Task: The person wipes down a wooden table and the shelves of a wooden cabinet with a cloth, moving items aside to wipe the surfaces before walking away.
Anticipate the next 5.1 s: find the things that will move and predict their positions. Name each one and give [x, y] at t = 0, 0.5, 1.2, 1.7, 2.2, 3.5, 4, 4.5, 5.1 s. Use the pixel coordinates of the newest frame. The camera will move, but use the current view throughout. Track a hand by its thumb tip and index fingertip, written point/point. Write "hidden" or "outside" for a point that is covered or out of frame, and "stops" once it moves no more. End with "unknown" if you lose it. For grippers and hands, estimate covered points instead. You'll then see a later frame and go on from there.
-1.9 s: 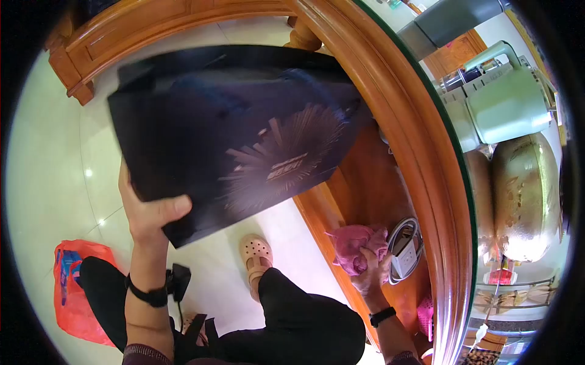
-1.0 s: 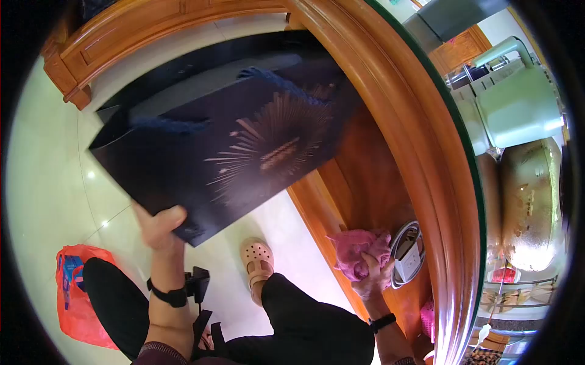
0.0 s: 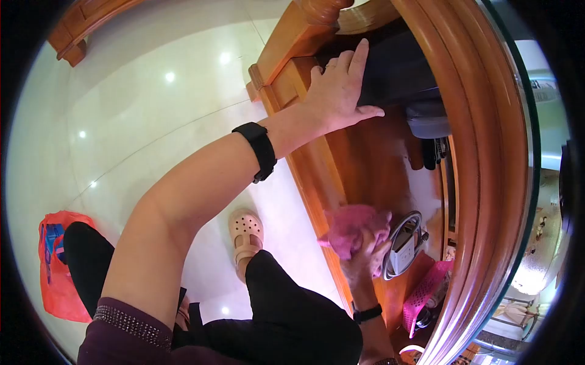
dark navy paper gift bag: [388, 71] [367, 70] stops
pink cleaning cloth: [355, 233] [249, 86] [293, 224] [252, 62] [287, 165] [269, 68] outside [282, 12] [270, 113]
left hand: [380, 111]/[360, 40] [172, 156]/[159, 137] [248, 217]/[245, 187] [254, 63]/[243, 52] [280, 175]/[280, 147] [273, 62]/[263, 31] [330, 10]/outside [299, 30]/[297, 11] [274, 127]/[265, 108]
right hand: [345, 247]/[363, 226] [254, 99]/[251, 87] [302, 227]/[311, 196] [353, 245]/[374, 231] [351, 248]/[372, 231] stops

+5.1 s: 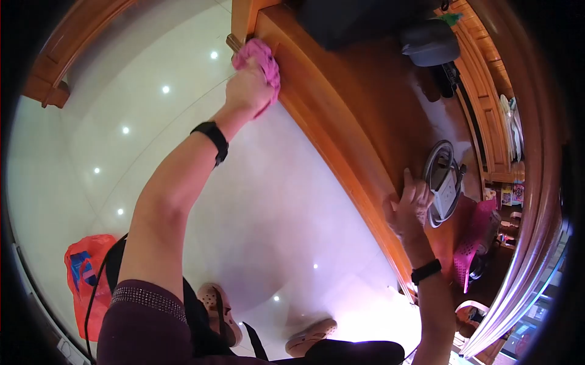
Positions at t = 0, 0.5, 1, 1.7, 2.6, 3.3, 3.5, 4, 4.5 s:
pink cleaning cloth: [261, 68] [362, 212] [375, 256] [403, 286] [439, 281] [439, 256] [442, 217] [434, 256] [448, 266]
left hand: [268, 81]/[254, 66] [359, 238]/[366, 230] [373, 263]/[371, 259] [391, 294]/[390, 288] [429, 218]/[449, 203] [438, 199]/[447, 193] [435, 197]/[443, 189] [435, 196]/[441, 190] [421, 173]/[424, 170]
right hand: [390, 194]/[409, 168] [382, 200]/[408, 167] [404, 269]/[413, 258] [408, 323]/[413, 316] [436, 282]/[456, 274] [455, 246]/[462, 233] [455, 195]/[460, 183] [434, 257]/[438, 242] [438, 259]/[445, 251]

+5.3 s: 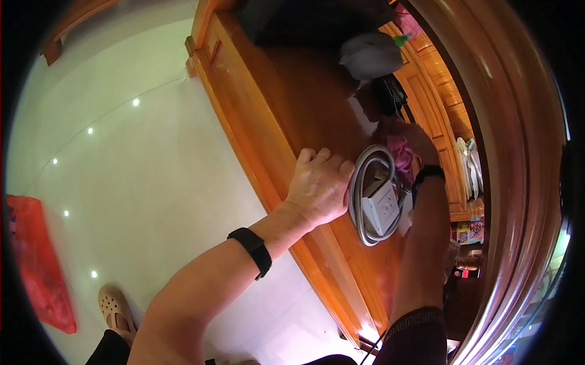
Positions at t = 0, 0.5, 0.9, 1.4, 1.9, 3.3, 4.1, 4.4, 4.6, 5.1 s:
pink cleaning cloth: [397, 149] [301, 86] [278, 174] [341, 319] [354, 363] [401, 359] [402, 346] [400, 346] [398, 348] [393, 351]
pink plastic basket with items: [424, 280] [424, 280] [424, 280] [424, 280] [424, 280] [424, 280] [424, 280] [409, 278] [399, 277] [393, 282]
left hand: [344, 177]/[345, 172] [339, 181]/[344, 172] [331, 264]/[338, 248] [298, 322]/[305, 325] [306, 338]/[310, 339] outside [367, 346]/[374, 346] [422, 294]/[427, 289] [425, 286]/[430, 283] [411, 285]/[418, 285]
right hand: [391, 124]/[388, 122] [278, 73]/[266, 52] [273, 212]/[269, 207] [336, 321]/[338, 317] outside [412, 356]/[421, 351] [390, 350]/[404, 344] [392, 345]/[406, 343] [391, 348]/[403, 345] [415, 320]/[424, 316]

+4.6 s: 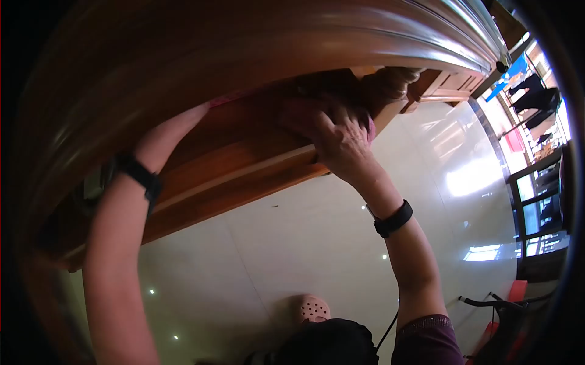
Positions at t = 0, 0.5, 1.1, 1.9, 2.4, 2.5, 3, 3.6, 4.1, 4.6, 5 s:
pink cleaning cloth: [324, 119] [324, 132] [323, 149] [406, 101] [377, 113] [381, 119] [378, 112] [365, 156] [302, 192] [302, 194] [340, 170]
pink plastic basket with items: [229, 99] [201, 125] [210, 119] [257, 80] [247, 71] stops
left hand: [198, 81]/[202, 69] [152, 134]/[149, 126] [162, 134]/[164, 122] [212, 101]/[220, 83] stops
right hand: [319, 132]/[318, 109] [307, 70]/[307, 54] [341, 170]/[343, 157] [410, 78]/[400, 76] [378, 115]/[389, 84] [377, 122]/[388, 98] [375, 88]/[417, 76] [364, 143]/[376, 133] [302, 195]/[308, 175] [301, 192]/[307, 179] [344, 166]/[356, 155]

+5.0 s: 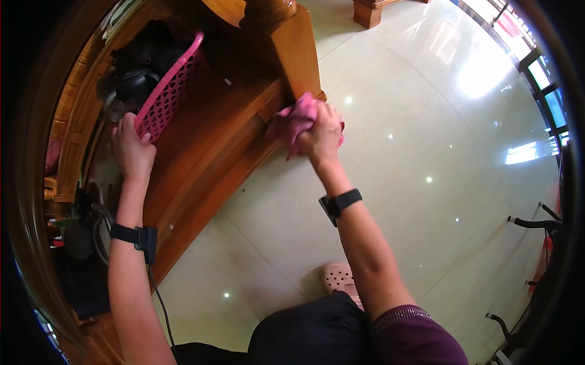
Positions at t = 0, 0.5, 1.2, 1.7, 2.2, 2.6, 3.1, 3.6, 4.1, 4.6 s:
pink cleaning cloth: [300, 124] [275, 142] [207, 141] [205, 111] [279, 202] [285, 158] [157, 228] [134, 209] [278, 146] [184, 245]
left hand: [144, 132]/[135, 118] [143, 130]/[135, 117] [140, 139]/[138, 121] [144, 130]/[136, 116] [228, 83]/[223, 79] [235, 203]/[242, 195] [221, 350]/[214, 342] outside outside outside
right hand: [304, 117]/[311, 100] [268, 138]/[274, 126] [155, 174]/[165, 159] [215, 142]/[219, 122] [284, 209]/[295, 196] [287, 166]/[293, 146] [162, 229]/[148, 219] [132, 208]/[123, 204] [269, 125]/[268, 115] [186, 241]/[175, 232]

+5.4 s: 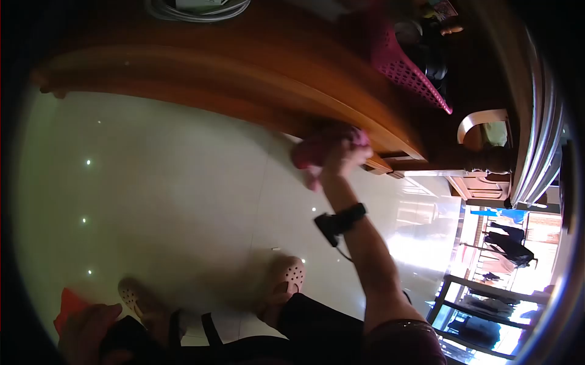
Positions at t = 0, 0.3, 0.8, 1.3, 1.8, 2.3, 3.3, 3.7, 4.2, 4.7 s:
pink cleaning cloth: [326, 151] [156, 110] [151, 90] [118, 85] [69, 80] [60, 82] hidden [105, 26] [145, 82] [346, 28]
left hand: [116, 353]/[113, 313] outside/[130, 332] [151, 68]/[160, 53] [109, 73]/[89, 75] [61, 74]/[48, 83] [41, 77]/[38, 85] unknown
right hand: [343, 138]/[362, 139] [168, 103]/[180, 77] [163, 120]/[158, 68] [282, 72]/[288, 59] [286, 73]/[300, 65] [281, 77]/[307, 67] [277, 73]/[288, 59] [279, 70]/[287, 57] [275, 74]/[287, 54] [328, 37]/outside

